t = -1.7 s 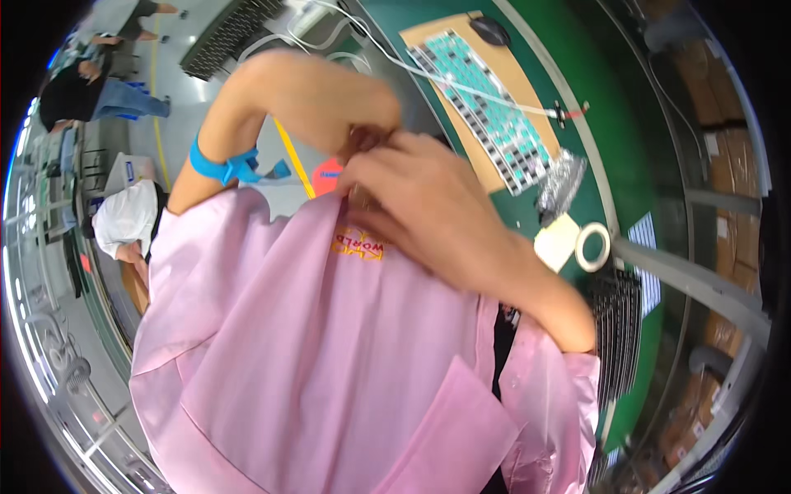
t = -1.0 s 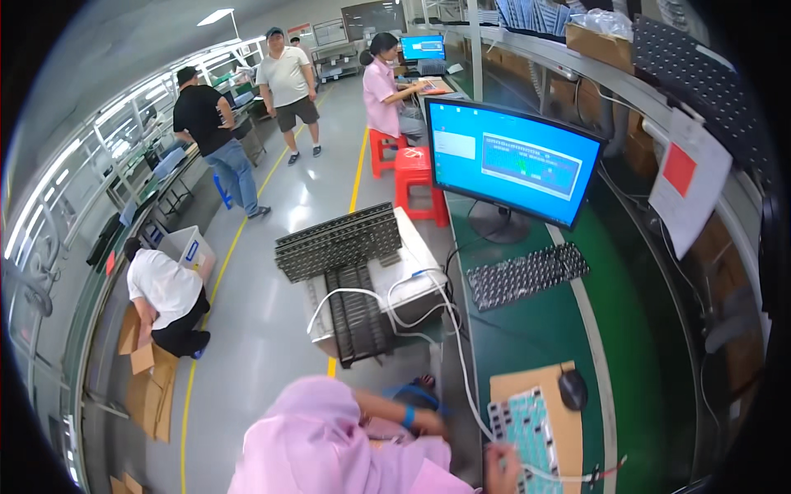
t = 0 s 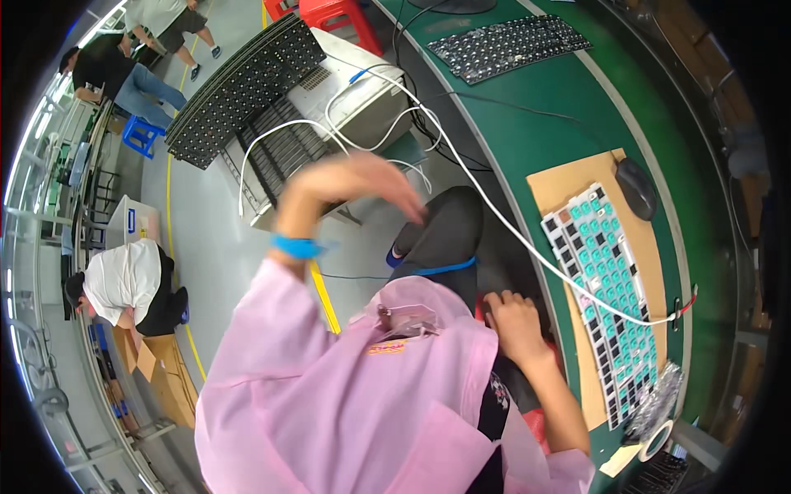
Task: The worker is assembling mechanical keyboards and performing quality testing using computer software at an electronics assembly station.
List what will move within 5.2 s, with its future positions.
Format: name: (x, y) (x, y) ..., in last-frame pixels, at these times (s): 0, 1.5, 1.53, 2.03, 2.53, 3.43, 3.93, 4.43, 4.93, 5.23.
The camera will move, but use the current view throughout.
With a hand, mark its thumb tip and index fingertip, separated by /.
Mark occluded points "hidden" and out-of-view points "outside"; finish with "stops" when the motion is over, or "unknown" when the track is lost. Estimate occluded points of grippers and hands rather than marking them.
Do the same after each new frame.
black keyboard circuit board: (245, 94) (599, 373) (612, 375) (579, 410) (607, 326) (623, 318) (621, 321) (612, 321) (615, 326) (618, 325)
white test cable with red connector: (525, 243) (525, 243) (525, 243) (652, 271) (627, 159) stops
left hand: (381, 195)/(399, 203) (503, 240)/(516, 204) (515, 246)/(534, 213) (609, 217)/(616, 211) (593, 251)/(646, 231) (537, 266)/(607, 265) (537, 269)/(606, 262) unknown
right hand: (494, 310)/(495, 305) (601, 473)/(609, 459) (594, 484)/(606, 470) outside/(605, 488) (636, 405)/(650, 398) (596, 404)/(641, 343) (595, 401)/(643, 339) (595, 408)/(643, 339) (597, 414)/(641, 350) (651, 363)/(673, 339)

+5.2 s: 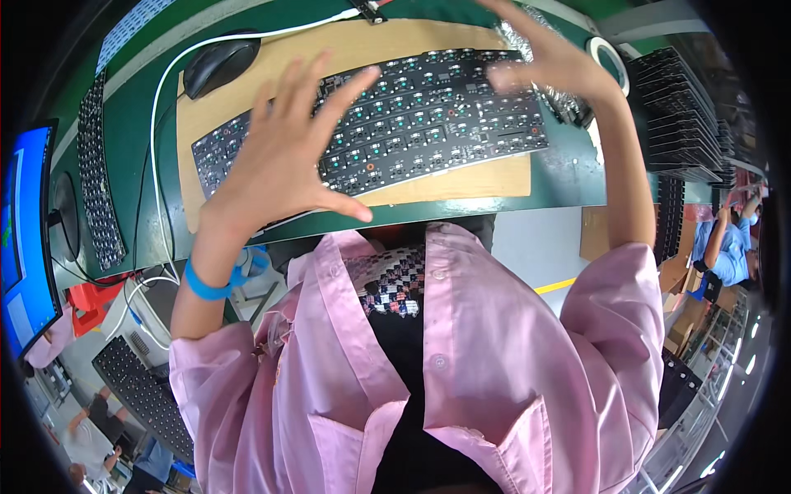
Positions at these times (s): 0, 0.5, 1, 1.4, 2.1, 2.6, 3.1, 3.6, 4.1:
black keyboard circuit board: (377, 126) (384, 124) (336, 194) (336, 194) (357, 156) (369, 150) (349, 153) (337, 171) (332, 266)
white test cable with red connector: (179, 59) (188, 46) (250, 44) (383, 263) (325, 261) (329, 258) (226, 252) stops
left hand: (358, 210)/(366, 78) (375, 185)/(410, 88) (193, 95)/(182, 84) (359, 321)/(347, 277) (334, 187)/(353, 84) (362, 180)/(389, 85) (358, 193)/(356, 82) (234, 179)/(195, 145) (198, 280)/(145, 233)
right hand: (477, 65)/(468, 11) outside unknown

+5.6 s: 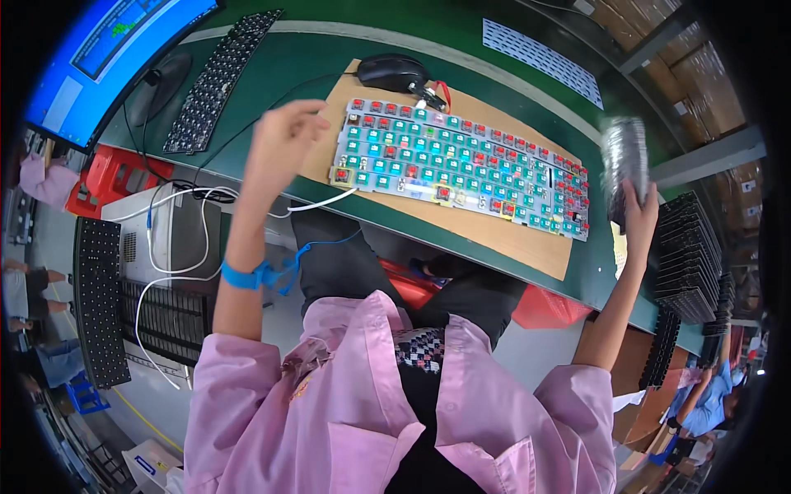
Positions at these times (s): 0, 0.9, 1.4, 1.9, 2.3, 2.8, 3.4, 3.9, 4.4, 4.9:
bubble-wrapped pressing block: (625, 167) (581, 218) (441, 290) (417, 276) (547, 170) (562, 195) (555, 166) (601, 210) (589, 180) (402, 120)
left hand: (313, 126)/(322, 110) (355, 148)/(348, 114) (344, 180)/(344, 110) (343, 188)/(346, 114) (352, 170)/(354, 112) (357, 160)/(358, 114) stops
right hand: (620, 187)/(627, 183) (598, 238)/(603, 212) (500, 300)/(467, 269) (479, 278)/(453, 254) (562, 214)/(564, 173) (575, 218)/(574, 197) (572, 183)/(571, 166) (605, 231)/(612, 221) (605, 187)/(612, 175) (448, 124)/(441, 105)

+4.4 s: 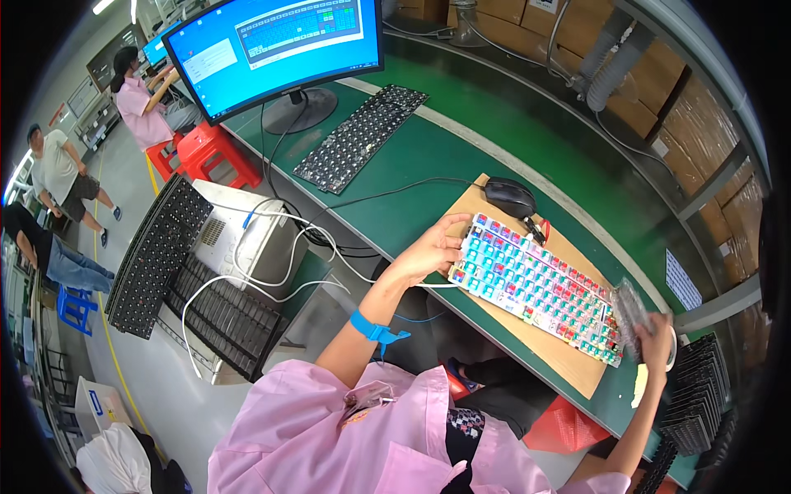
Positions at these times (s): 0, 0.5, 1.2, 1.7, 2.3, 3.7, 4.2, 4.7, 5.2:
black keyboard circuit board: hidden hidden hidden hidden hidden hidden hidden (552, 292) (535, 308)
white plate with teal and red switches: (539, 287) (536, 289) (535, 297) (532, 274) (540, 283) (530, 279) (530, 288) (547, 313) (532, 320)
bubble-wrapped pressing block: (633, 317) (510, 239) (500, 245) (569, 319) (571, 306) (635, 342) stops
left hand: (458, 259)/(469, 217) (460, 262)/(466, 216) (460, 256)/(462, 210) (458, 261)/(463, 214) (460, 274)/(474, 217) (590, 310)/(594, 274) (473, 219)/(458, 220) (470, 239)/(478, 221) (460, 273)/(464, 246)
right hand: (644, 325)/(652, 315) (539, 250)/(538, 233) (520, 262)/(518, 245) (586, 336)/(586, 314) (582, 323)/(586, 310) (609, 299)/(615, 282) (611, 304)/(622, 291) (669, 350)/(669, 331) (671, 373)/(660, 357)

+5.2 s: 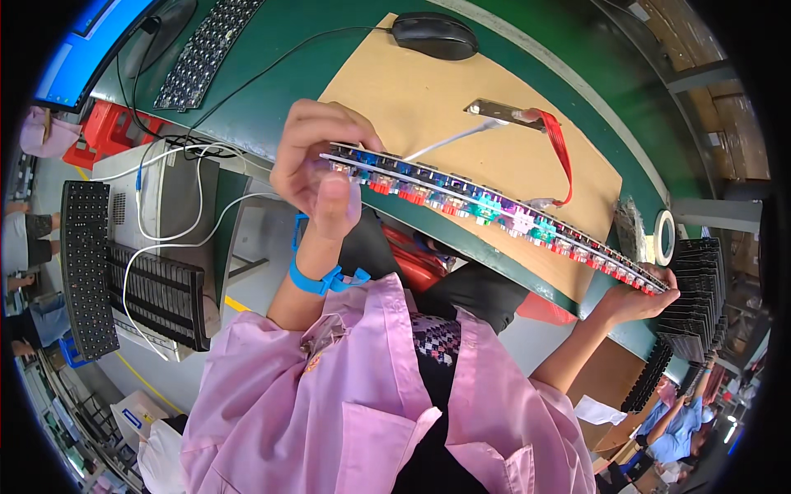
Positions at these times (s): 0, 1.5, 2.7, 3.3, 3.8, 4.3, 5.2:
white plate with teal and red switches: (492, 215) (467, 156) (471, 167) stops
left hand: (333, 178)/(342, 125) (351, 57)/(331, 67) (473, 263)/(489, 239) (483, 262)/(493, 248) stops
right hand: (678, 295)/(666, 267) (600, 188)/(597, 192) (596, 177)/(592, 163) (608, 185)/(609, 168) (603, 190)/(607, 175) (605, 183)/(607, 172) (607, 184)/(609, 172)

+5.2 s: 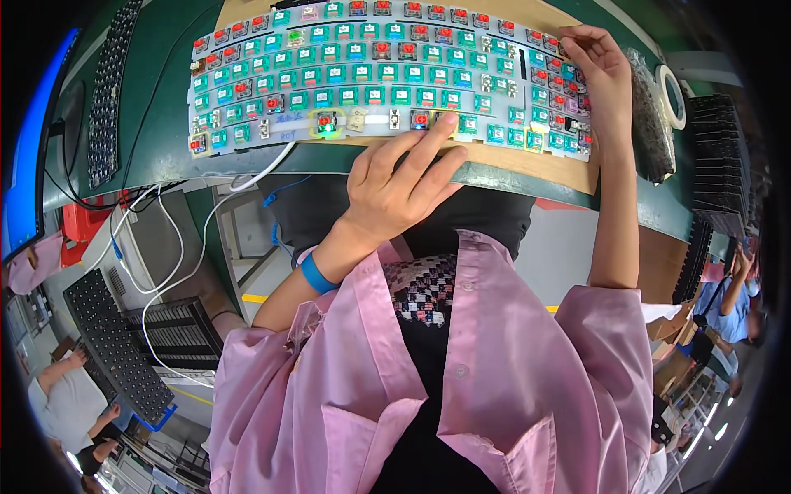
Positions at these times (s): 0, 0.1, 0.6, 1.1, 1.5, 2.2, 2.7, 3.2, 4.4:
white plate with teal and red switches: (388, 72) (390, 74) (409, 75) (397, 75) (393, 72) (379, 73) (383, 53) (397, 69) hidden
left hand: (456, 171)/(454, 149) (458, 171)/(456, 150) (454, 170)/(453, 146) (454, 170)/(454, 148) (455, 168)/(452, 146) (257, 147)/(221, 124) (245, 144)/(222, 134) (264, 149)/(214, 111) (231, 19)/(240, 44)
right hand: (572, 34)/(569, 20) (572, 35)/(571, 20) (535, 133)/(580, 86) (521, 135)/(584, 87) (527, 131)/(589, 88) (537, 132)/(584, 91) (374, 178)/(360, 107) (542, 152)/(565, 97) (639, 47)/(627, 33)

